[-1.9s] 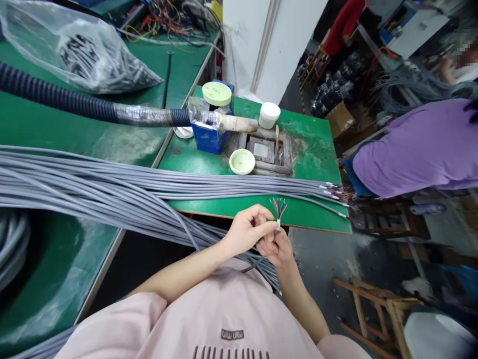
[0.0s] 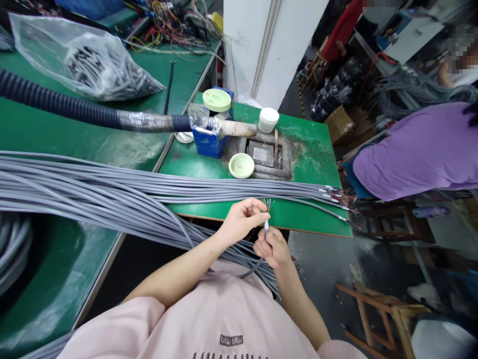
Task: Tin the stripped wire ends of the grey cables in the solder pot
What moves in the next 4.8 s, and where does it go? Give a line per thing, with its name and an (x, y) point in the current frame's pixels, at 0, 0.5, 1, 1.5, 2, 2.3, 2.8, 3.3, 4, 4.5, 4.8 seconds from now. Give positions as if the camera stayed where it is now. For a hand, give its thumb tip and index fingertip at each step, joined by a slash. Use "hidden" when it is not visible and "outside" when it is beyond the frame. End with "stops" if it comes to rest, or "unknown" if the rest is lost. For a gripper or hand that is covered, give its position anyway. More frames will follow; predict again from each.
grey cable with stripped coloured wires: (255, 266) (255, 264) (259, 250) (258, 240) (251, 239) (252, 238) (264, 230) (266, 228) (271, 221) stops
left hand: (273, 215)/(264, 212) (268, 213)/(259, 214) (269, 217)/(261, 221) (262, 213)/(256, 216) (258, 214)/(256, 217) (251, 209)/(251, 213) (235, 202)/(235, 203) stops
right hand: (269, 231)/(259, 239) (271, 229)/(261, 235) (269, 218)/(264, 211) (269, 213)/(264, 215) (265, 209)/(262, 213) (263, 195)/(261, 201) (242, 160)/(247, 169) (239, 163)/(242, 167) (268, 146)/(270, 153) stops

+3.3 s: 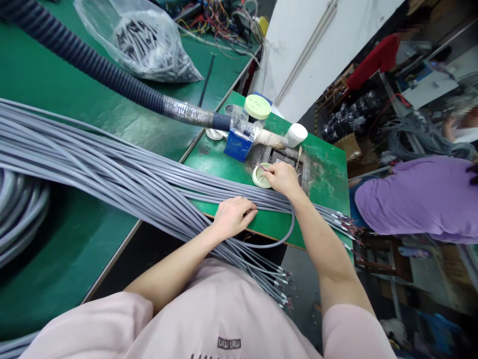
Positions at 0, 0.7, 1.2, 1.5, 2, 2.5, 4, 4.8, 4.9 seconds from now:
grey cable with stripped coloured wires: (279, 242) (281, 235) (281, 233) (281, 233) (282, 238) (279, 241) (287, 238) (283, 256) (283, 257)
right hand: (265, 172)/(265, 176) (294, 162)/(294, 169) (291, 164)/(290, 167) (291, 165)/(289, 168) (275, 166)/(278, 174) (265, 170)/(264, 175) (295, 166)/(297, 175) (293, 201)/(290, 206) (292, 202)/(290, 209)

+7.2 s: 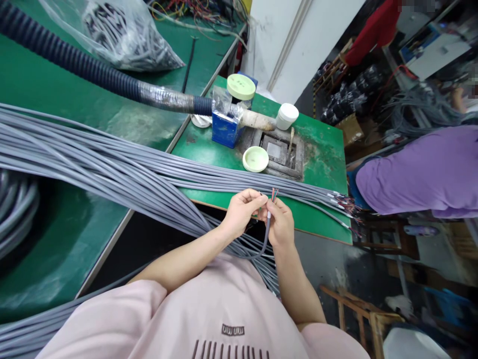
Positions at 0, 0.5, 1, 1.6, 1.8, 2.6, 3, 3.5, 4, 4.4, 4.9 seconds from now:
grey cable with stripped coloured wires: (265, 243) (265, 240) (267, 240) (263, 261) (264, 255) (262, 254) (261, 252) (264, 249) (346, 255) (277, 237) (272, 234)
left hand: (269, 198)/(262, 203) (266, 211)/(267, 208) (262, 214)/(267, 214) (269, 240)/(271, 241) (266, 229)/(268, 230) (255, 213)/(260, 215) (253, 213)/(259, 217) (252, 196)/(260, 192) (274, 244)/(280, 239) (260, 211)/(263, 210) (259, 212)/(262, 210)
right hand: (266, 200)/(267, 211) (267, 207)/(262, 205) (268, 214)/(264, 206) (283, 193)/(284, 199) (290, 194)/(287, 202) (278, 212)/(274, 212) (271, 212)/(267, 208) (258, 221)/(249, 213) (359, 128)/(350, 119) (276, 138)/(271, 141) (265, 144)/(261, 147)

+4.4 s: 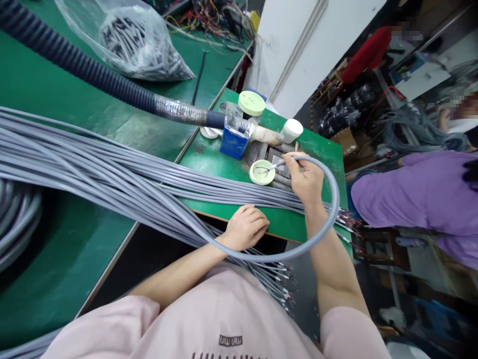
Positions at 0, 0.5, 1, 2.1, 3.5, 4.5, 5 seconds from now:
grey cable with stripped coloured wires: (288, 255) (282, 251) (286, 248) (289, 200) (292, 286) (292, 259) (299, 284)
left hand: (267, 226)/(270, 225) (267, 226)/(270, 225) (267, 226)/(270, 225) (266, 227)/(270, 225) (279, 236)/(282, 242) (284, 245)/(283, 247) (303, 265)/(288, 273)
right hand: (289, 157)/(282, 159) (276, 161)/(271, 163) (284, 158)/(278, 159) (300, 146)/(296, 151) (283, 264)/(281, 258) (280, 254)/(276, 246) (288, 284)/(280, 271)

